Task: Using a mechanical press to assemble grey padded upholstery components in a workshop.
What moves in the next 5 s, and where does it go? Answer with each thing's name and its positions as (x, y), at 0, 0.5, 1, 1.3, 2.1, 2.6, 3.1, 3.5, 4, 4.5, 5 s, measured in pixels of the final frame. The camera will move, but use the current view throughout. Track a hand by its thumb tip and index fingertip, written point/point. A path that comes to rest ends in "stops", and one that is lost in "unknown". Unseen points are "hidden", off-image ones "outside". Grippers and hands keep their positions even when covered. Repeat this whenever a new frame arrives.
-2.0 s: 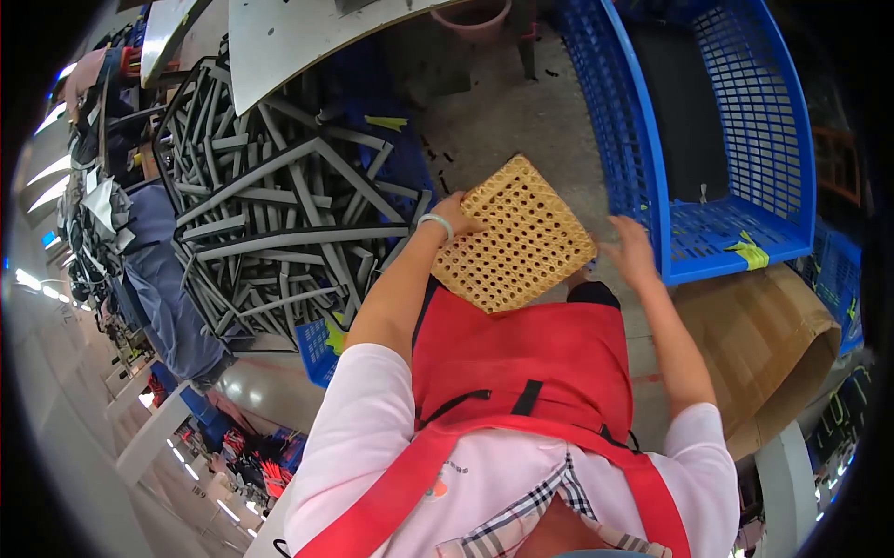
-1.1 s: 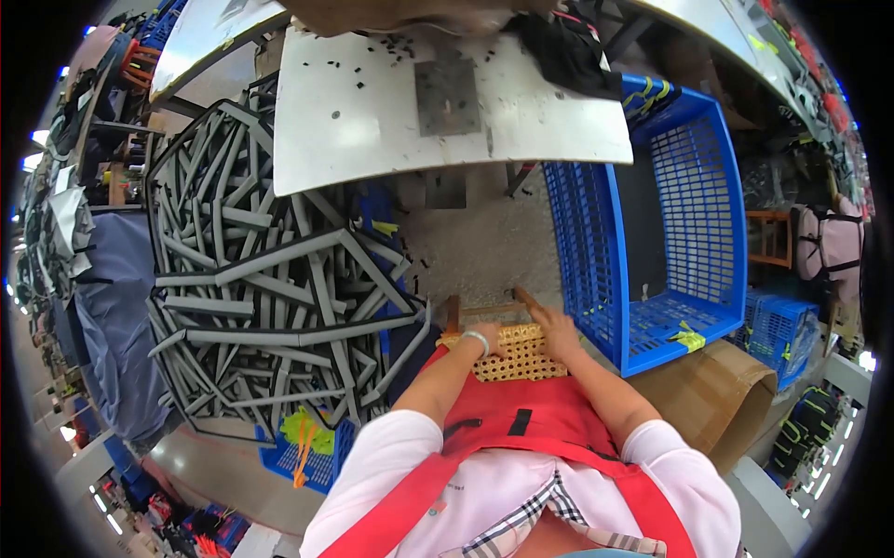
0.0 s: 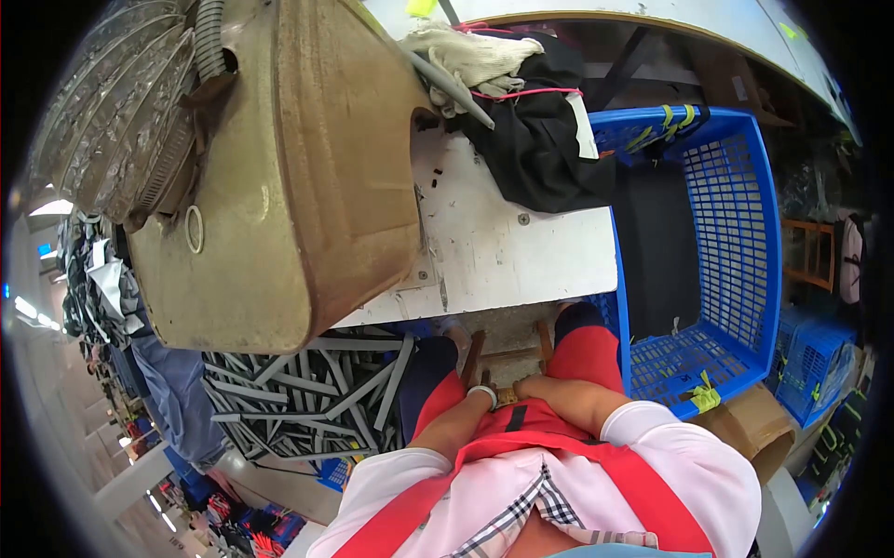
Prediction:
large blue plastic crate: (677, 258) (677, 258) (677, 258) (677, 258) (677, 258) (684, 271) (683, 266) (676, 297) (660, 317) (602, 388) (602, 388)
chain of grey padded strips: hidden hidden hidden hidden hidden hidden (390, 453) (390, 453) (369, 344) (323, 457) (454, 485)
left hand: (490, 403)/(487, 387) (510, 379)/(505, 373) outside outside outside outside outside (493, 448)/(496, 437) (387, 329)/(378, 328) (322, 430)/(334, 419) (372, 446)/(369, 433)
right hand: (519, 404)/(517, 390) (529, 376)/(521, 374) (473, 462)/(456, 457) outside outside (620, 331)/(633, 312) (612, 325)/(620, 303) (596, 311)/(592, 296) (585, 289)/(583, 283) (395, 415)/(375, 383) (497, 411)/(493, 377)

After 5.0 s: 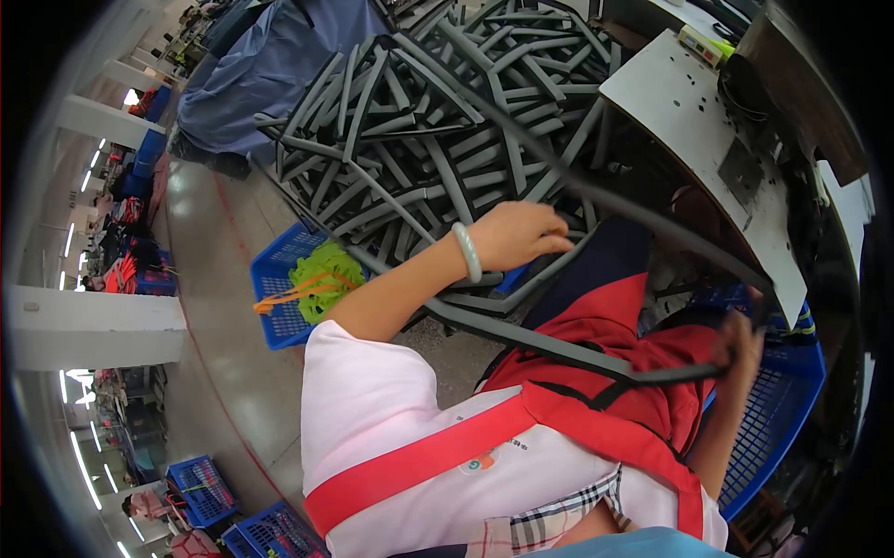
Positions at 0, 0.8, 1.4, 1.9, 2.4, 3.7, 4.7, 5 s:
chain of grey padded strips: (629, 372) (611, 347) (613, 359) (584, 344) (223, 215) (423, 251) (584, 271) (589, 327)
left hand: (567, 247)/(559, 238) (378, 200)/(350, 191) (337, 206)/(333, 224) (313, 183)/(282, 195) (162, 159)/(170, 158) (303, 141)/(311, 143) (602, 323)/(599, 332) (660, 374)/(654, 377)
right hand: (741, 320)/(741, 298) (744, 338)/(741, 346) (730, 343)/(726, 345) (742, 339)/(741, 345) (738, 335)/(736, 342) (578, 368)/(554, 323) (736, 365)/(740, 345) (638, 282)/(637, 249)

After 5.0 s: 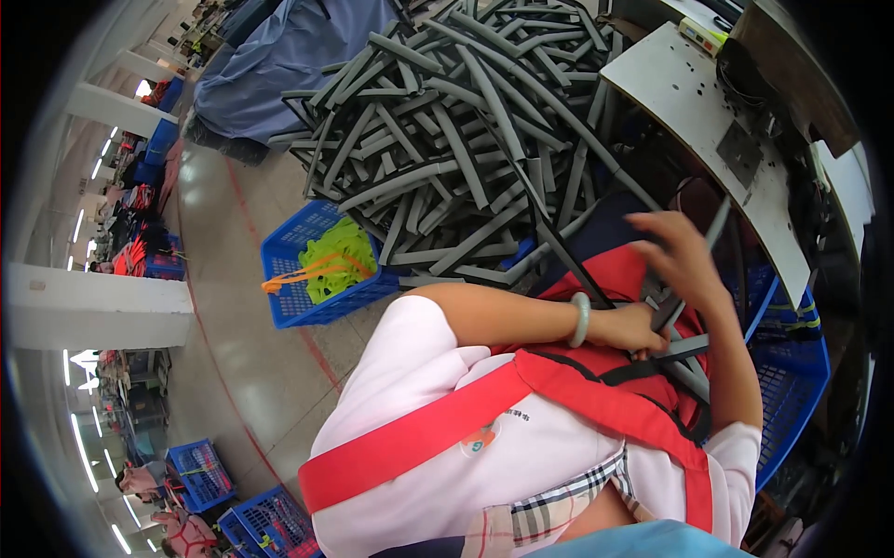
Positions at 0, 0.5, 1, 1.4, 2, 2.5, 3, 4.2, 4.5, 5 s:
chain of grey padded strips: (594, 286) (509, 268) (504, 204) (502, 247) (489, 218) (516, 197) (520, 212) (527, 229) (516, 234) (520, 223)
black-handled scissors: hidden hidden hidden hidden hidden hidden (792, 196) (759, 273) (635, 211) (578, 174)
black cloth: hidden hidden hidden hidden hidden (809, 215) (810, 177) hidden hidden hidden
left hand: (665, 344)/(660, 349) (471, 126)/(455, 115) (509, 129)/(512, 134) (512, 183)/(517, 181) (499, 147)/(505, 149) (542, 148)/(544, 161) (540, 157)/(542, 169) (547, 170)/(549, 181) (532, 171)/(537, 179) (533, 177)/(541, 181)
right hand: (641, 248)/(639, 216) (576, 344)/(544, 309) (585, 323)/(564, 294) (579, 260)/(569, 231) (601, 196)/(594, 182) (804, 246)/(815, 244) (824, 174)/(831, 179) (757, 308)/(757, 304) (635, 234)/(632, 229) (593, 196)/(585, 199)

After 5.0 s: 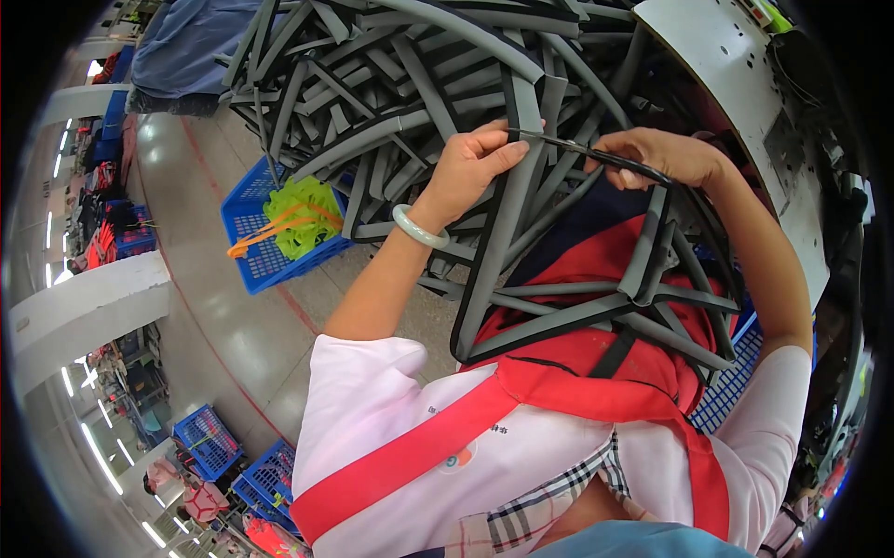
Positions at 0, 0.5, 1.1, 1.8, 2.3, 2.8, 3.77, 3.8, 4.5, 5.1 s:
chain of grey padded strips: (508, 209) (508, 221) (637, 145) (792, 125) (782, 229) (788, 313) (747, 343) (745, 338) (795, 290) (787, 303)
black-handled scissors: (594, 153) (593, 151) (806, 259) (826, 277) stops
left hand: (528, 147)/(538, 150) (527, 153)/(544, 150) (661, 139)/(651, 151) (797, 121)/(794, 114) (794, 221)/(790, 218) (765, 265)/(764, 248) (736, 332)/(724, 333) (733, 325)/(721, 328) (806, 277)/(795, 283) (805, 300)/(787, 300)
right hand: (611, 184)/(594, 174) (602, 174)/(607, 177) (795, 271)/(806, 263) (802, 255)/(804, 250) (768, 252)/(780, 236) (807, 362)/(811, 344) (725, 349)/(738, 349) (740, 348)/(750, 345) (785, 312)/(783, 291) (774, 309)/(798, 298)

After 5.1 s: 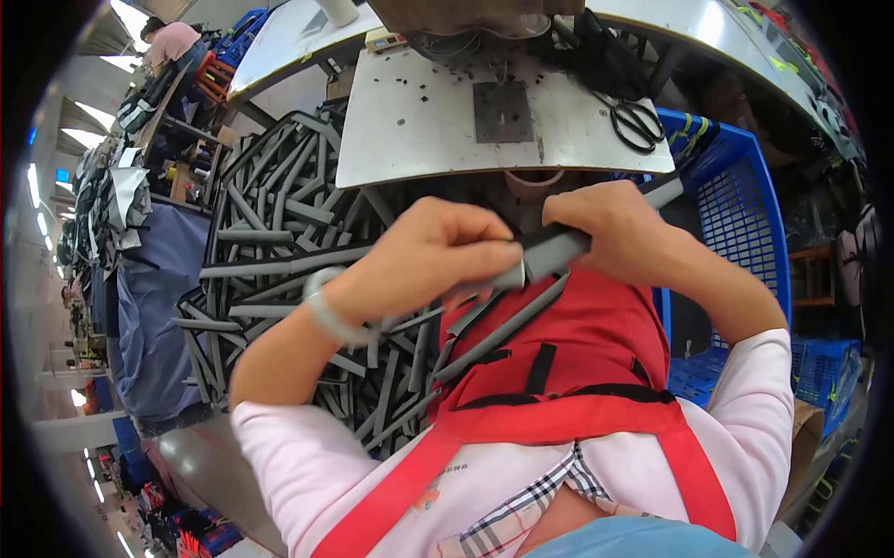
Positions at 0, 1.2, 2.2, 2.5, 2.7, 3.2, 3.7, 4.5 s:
chain of grey padded strips: (538, 261) (521, 108) (445, 87) (534, 155) (499, 210) (563, 197) (541, 262) (526, 121)
bunch of short grey padded pieces: hidden hidden hidden (571, 152) (629, 166) (621, 177) (592, 243) (635, 117)
left hand: (516, 261)/(511, 277) (502, 105)/(498, 106) (453, 66)/(455, 66) (541, 142)/(528, 138) (520, 146)/(524, 145) (533, 204)/(535, 207) (527, 279)/(522, 276) (510, 118)/(506, 112)
right hand: (562, 259)/(566, 227) (548, 119)/(542, 91) (569, 78)/(573, 57) (498, 221)/(493, 216) (542, 198)/(534, 188) (611, 205)/(617, 189) (582, 287)/(578, 262) (566, 127)/(556, 94)

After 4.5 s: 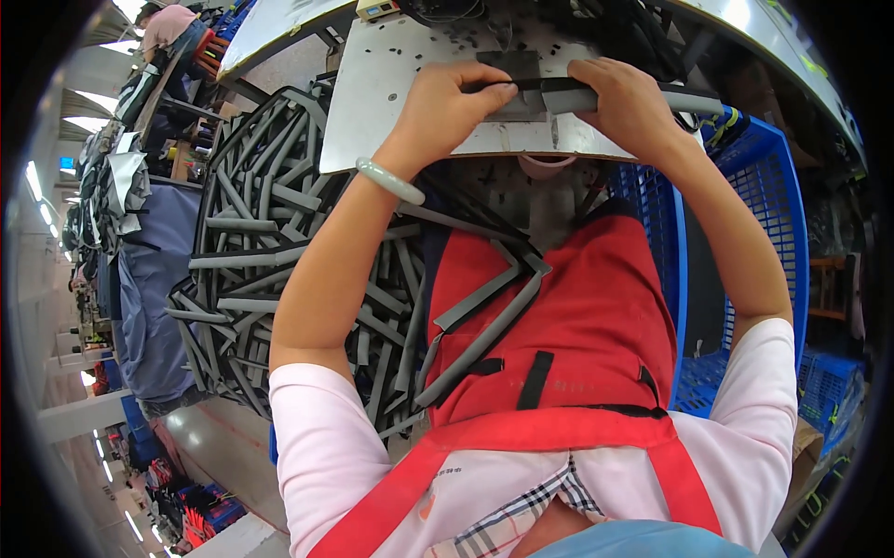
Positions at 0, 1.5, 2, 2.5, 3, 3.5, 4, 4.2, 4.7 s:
chain of grey padded strips: (531, 98) (515, 232) (529, 106) (537, 77) (535, 38) (503, 210) (562, 129) (552, 96) (546, 68)
bunch of short grey padded pieces: (664, 100) (630, 131) (616, 108) (601, 69) (610, 42) (645, 166) (663, 107) (646, 80) (630, 58)
left hand: (510, 94)/(506, 86) (550, 88)/(558, 102) (461, 85)/(495, 113) (504, 73)/(498, 73) (497, 42)/(504, 56) (538, 141)/(547, 146) (515, 143)/(522, 150) (505, 85)/(508, 95) (493, 65)/(498, 69)
right hand: (579, 107)/(568, 66) (534, 198)/(534, 191) (605, 132)/(600, 85) (595, 95)/(593, 42) (612, 60)/(612, 29) (551, 193)/(544, 176) (644, 134)/(641, 77) (629, 111)/(632, 47) (614, 87)/(620, 32)

